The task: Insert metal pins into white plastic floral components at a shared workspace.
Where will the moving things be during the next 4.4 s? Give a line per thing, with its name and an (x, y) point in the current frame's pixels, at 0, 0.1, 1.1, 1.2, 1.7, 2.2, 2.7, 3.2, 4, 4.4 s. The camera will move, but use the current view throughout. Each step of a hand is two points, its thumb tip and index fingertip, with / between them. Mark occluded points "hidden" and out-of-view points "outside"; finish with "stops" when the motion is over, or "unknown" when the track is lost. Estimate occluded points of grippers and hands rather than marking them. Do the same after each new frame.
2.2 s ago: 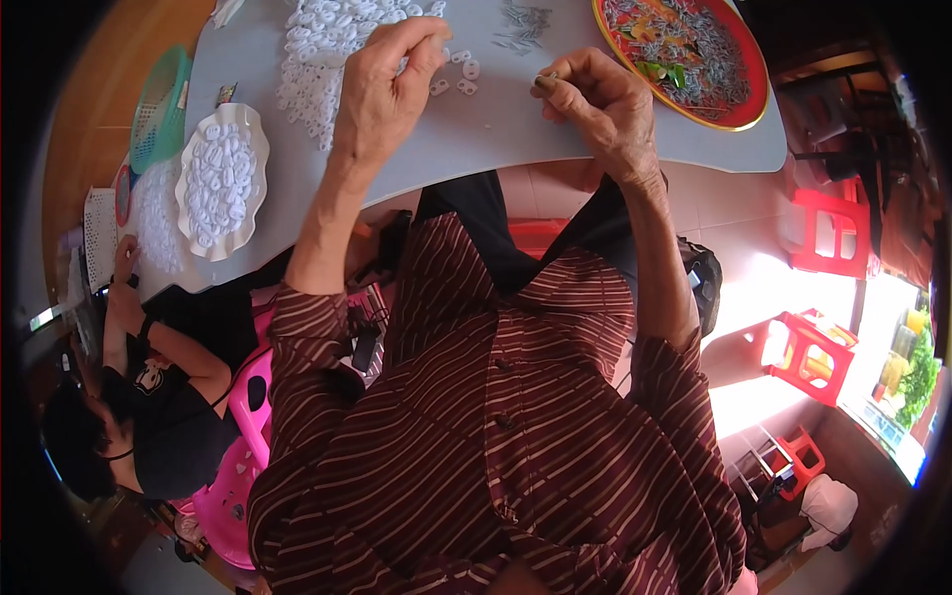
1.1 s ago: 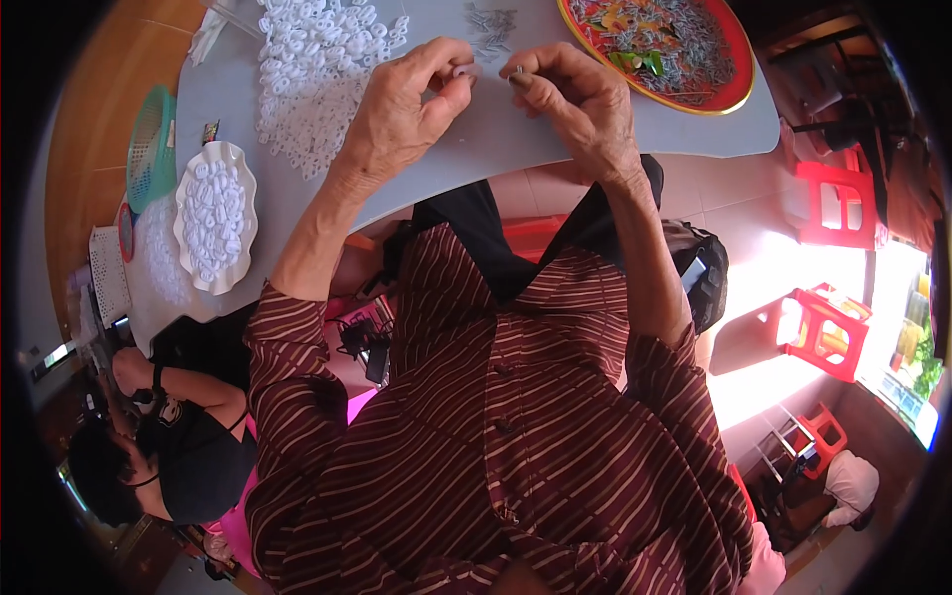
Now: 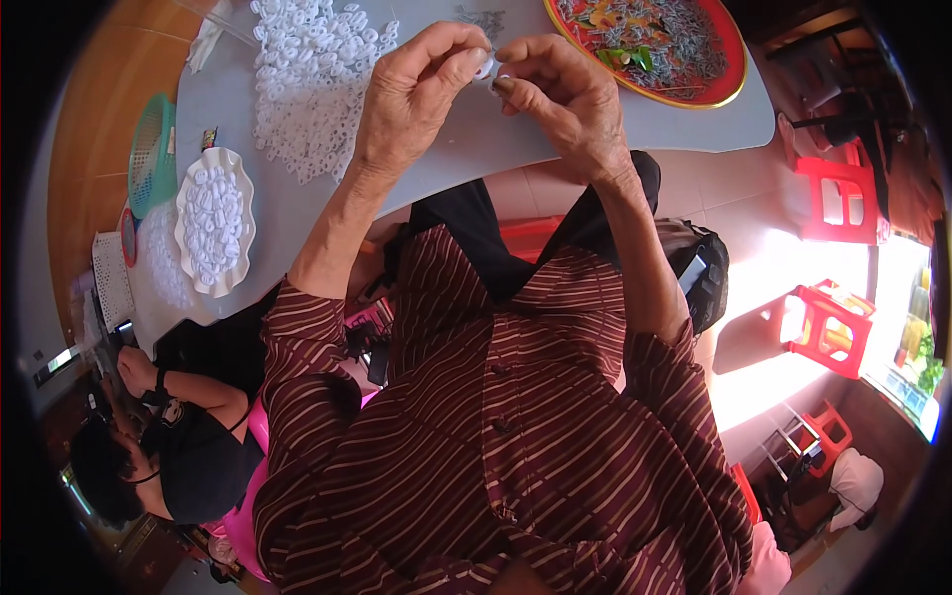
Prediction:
white oval plastic cap: (485, 67) (487, 68) (498, 70) (501, 70) (498, 79) (501, 88) (499, 97) (500, 89) (502, 90) (510, 85)
white perforated plastic plate: (501, 80) (504, 81) (498, 82) (500, 82) (500, 85) (502, 91) (501, 100) (501, 92) (504, 93) (510, 90)
left hand: (480, 57)/(484, 46) (482, 51)/(485, 44) (489, 66)/(484, 68) (491, 69)/(488, 72) (488, 69)/(482, 77) (488, 78)/(489, 87) (486, 83)/(488, 101) (485, 71)/(482, 92) (487, 78)/(481, 102) (492, 92)/(486, 105)
right hand: (505, 85)/(503, 61) (505, 86)/(505, 57) (507, 89)/(511, 56) (510, 89)/(514, 56) (491, 100)/(498, 68) (491, 106)/(507, 85) (491, 113)/(509, 98) (491, 108)/(507, 90) (491, 106)/(506, 91) (510, 91)/(510, 87)

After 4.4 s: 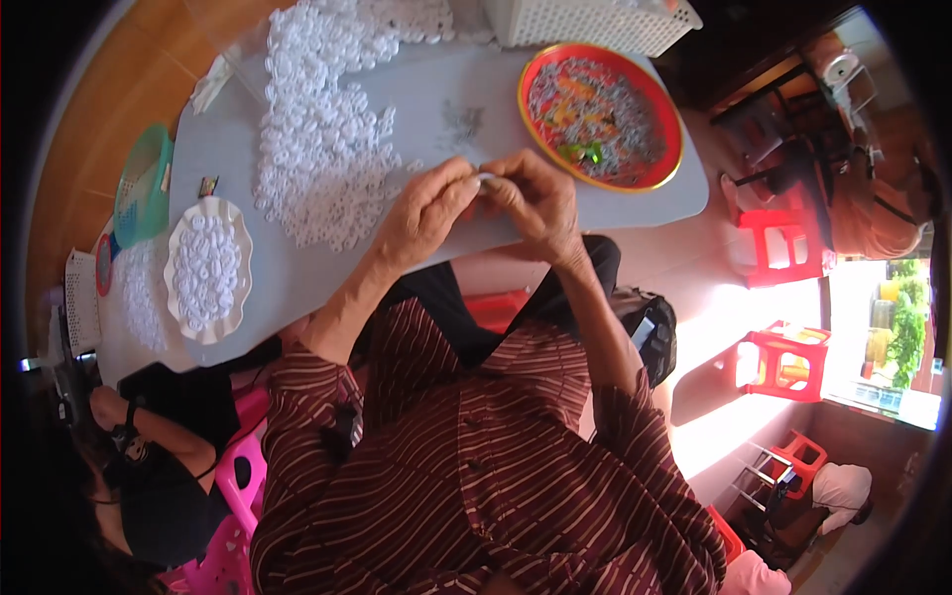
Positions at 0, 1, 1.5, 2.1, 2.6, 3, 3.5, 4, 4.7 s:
white perforated plastic plate: hidden hidden hidden hidden hidden (431, 129) (459, 170) stops
thin metal pin: hidden hidden hidden (445, 173) (444, 170) (452, 145) (457, 153) stops
left hand: (471, 183)/(464, 193) (444, 191)/(459, 198) (451, 191)/(461, 199) (377, 97)/(374, 93) (393, 106)/(379, 106) (425, 126)/(430, 126) (454, 167)/(460, 170) stops
right hand: (485, 182)/(484, 178) (469, 94)/(465, 89) (465, 95)/(465, 90) (456, 175)/(456, 160) (457, 176)/(451, 165) (464, 157)/(464, 143) (466, 154)/(463, 146) (472, 149)/(472, 129) (470, 152)/(472, 129)

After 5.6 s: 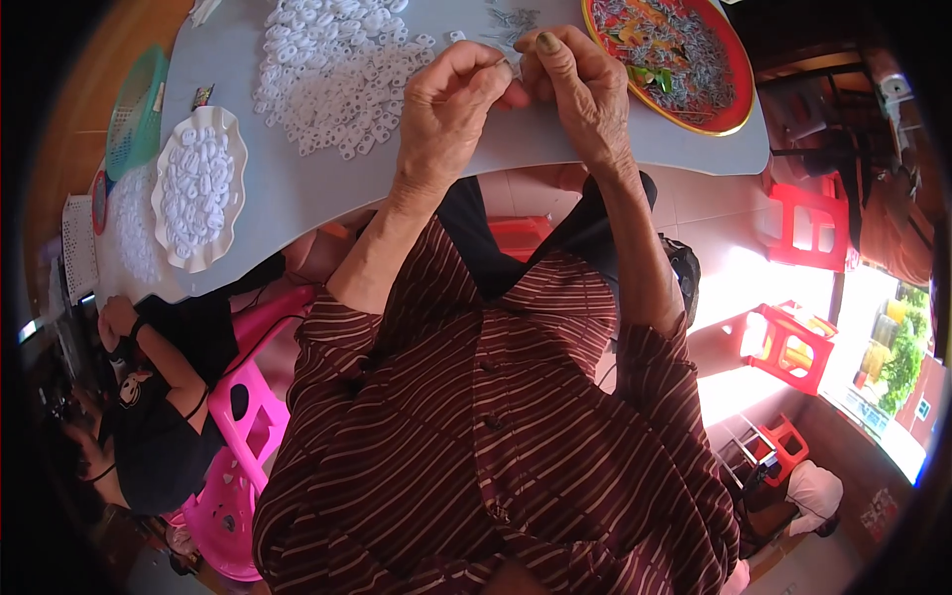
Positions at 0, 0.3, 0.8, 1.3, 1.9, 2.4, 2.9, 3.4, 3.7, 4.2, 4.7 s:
white perforated plastic plate: (512, 67) (506, 72) (495, 67) (528, 66) (515, 68) (515, 67) (532, 64) (522, 73) (526, 72) (524, 65) (559, 47)
left hand: (504, 68)/(511, 70) (503, 75)/(512, 77) (493, 78)/(506, 74) (440, 32)/(442, 30) (449, 46)/(464, 30) (428, 85)/(441, 70) outside outside outside outside (485, 13)/(491, 10)
right hand: (529, 42)/(523, 57) (514, 58)/(517, 63) (509, 64)/(511, 67) (534, 66)/(532, 67) (519, 74)/(518, 68) (519, 71)/(517, 68) (528, 69)/(522, 64) (516, 80)/(514, 73) (518, 80)/(518, 73) (525, 70)/(520, 68) (561, 48)/(547, 42)

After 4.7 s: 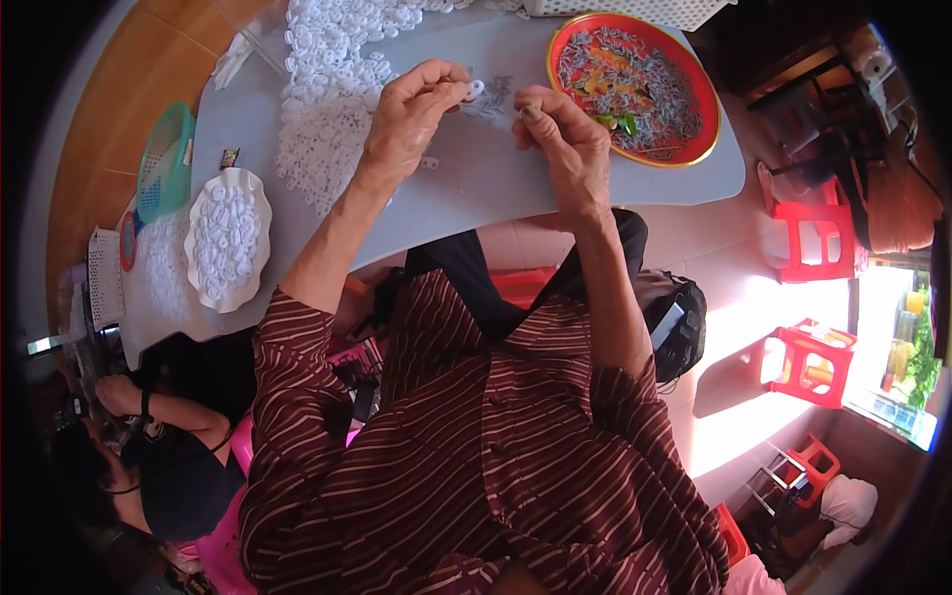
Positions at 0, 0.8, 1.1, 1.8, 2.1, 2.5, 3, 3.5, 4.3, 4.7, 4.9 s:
white perforated plastic plate: (528, 110) (519, 120) (523, 119) (519, 119) (509, 126) (509, 126) (503, 134) (502, 133) (497, 135) (500, 144) (501, 153)
white oval plastic cap: (473, 91) (503, 132) (495, 132) (493, 124) (496, 118) (495, 110) (495, 123) (497, 122) (495, 131) (498, 141) (500, 150)
left hand: (464, 87)/(469, 82) (494, 131)/(502, 121) (496, 144)/(502, 128) (481, 124)/(486, 124) (481, 113)/(494, 119) (484, 110)/(492, 123) (486, 115)/(477, 130) (486, 119)/(476, 124) (481, 120)/(478, 128) (483, 135)/(482, 132) (486, 139)/(487, 145)
right hand: (528, 111)/(518, 106) (519, 115)/(509, 119) (518, 119)/(510, 122) (514, 127)/(510, 118) (511, 131)/(507, 113) (506, 134)/(513, 105) (505, 143)/(504, 110) (504, 140)/(505, 110) (484, 155)/(497, 118) (490, 160)/(505, 140) (492, 163)/(506, 148)

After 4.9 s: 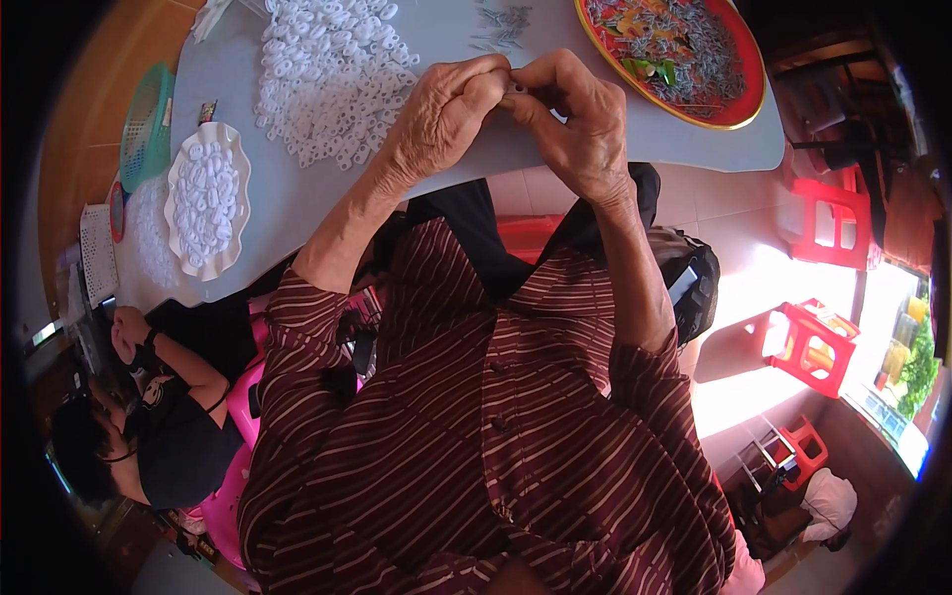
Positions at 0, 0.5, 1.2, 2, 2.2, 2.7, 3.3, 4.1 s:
white perforated plastic plate: (516, 89) (525, 61) hidden hidden hidden hidden hidden hidden
white oval plastic cap: (515, 86) (523, 56) hidden hidden hidden hidden hidden hidden
left hand: (499, 72)/(499, 80) (510, 62)/(501, 69) (477, 89)/(495, 122) (491, 96)/(501, 130) (491, 95)/(502, 131) (491, 91)/(504, 124) (488, 91)/(499, 123) (496, 97)/(504, 126)
right hand: (505, 101)/(523, 84) (529, 69)/(523, 59) outside outside outside (516, 3)/outside outside outside

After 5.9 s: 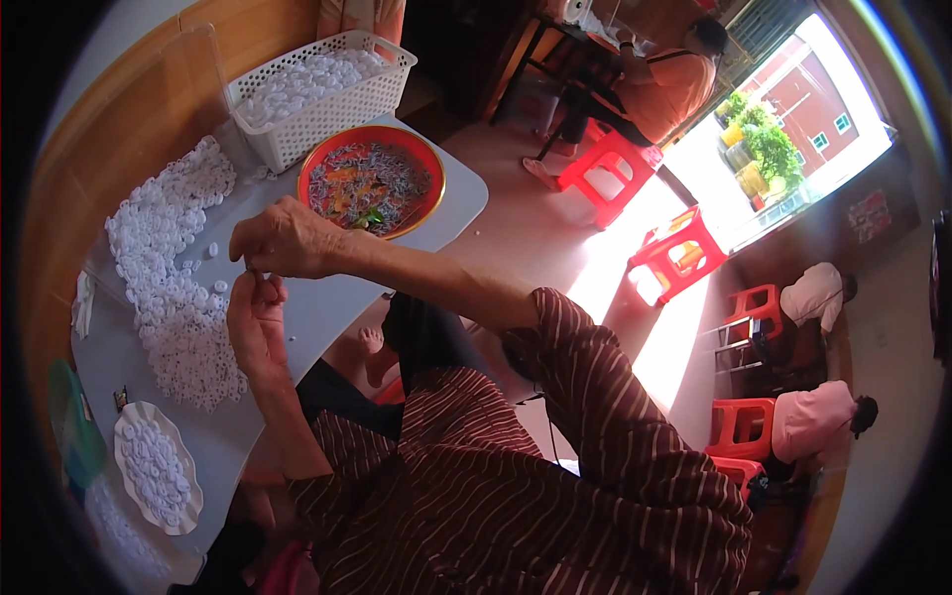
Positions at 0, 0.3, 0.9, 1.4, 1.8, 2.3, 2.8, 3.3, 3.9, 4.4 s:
left hand: (243, 272)/(257, 281) (229, 281)/(238, 278) (241, 274)/(251, 276) (252, 276)/(250, 282) (251, 282)/(246, 285) (241, 277)/(238, 277) (240, 279)/(247, 288) (231, 275)/(236, 272) (224, 269)/(235, 267) (243, 260)/(240, 261)
right hand: (256, 262)/(242, 255) (242, 276)/(224, 268) (254, 266)/(244, 242) (261, 263)/(254, 250) (257, 266)/(251, 251) (248, 262)/(242, 249) (252, 265)/(239, 245) (242, 258)/(235, 244) (241, 257)/(236, 243) (255, 231)/(242, 218)

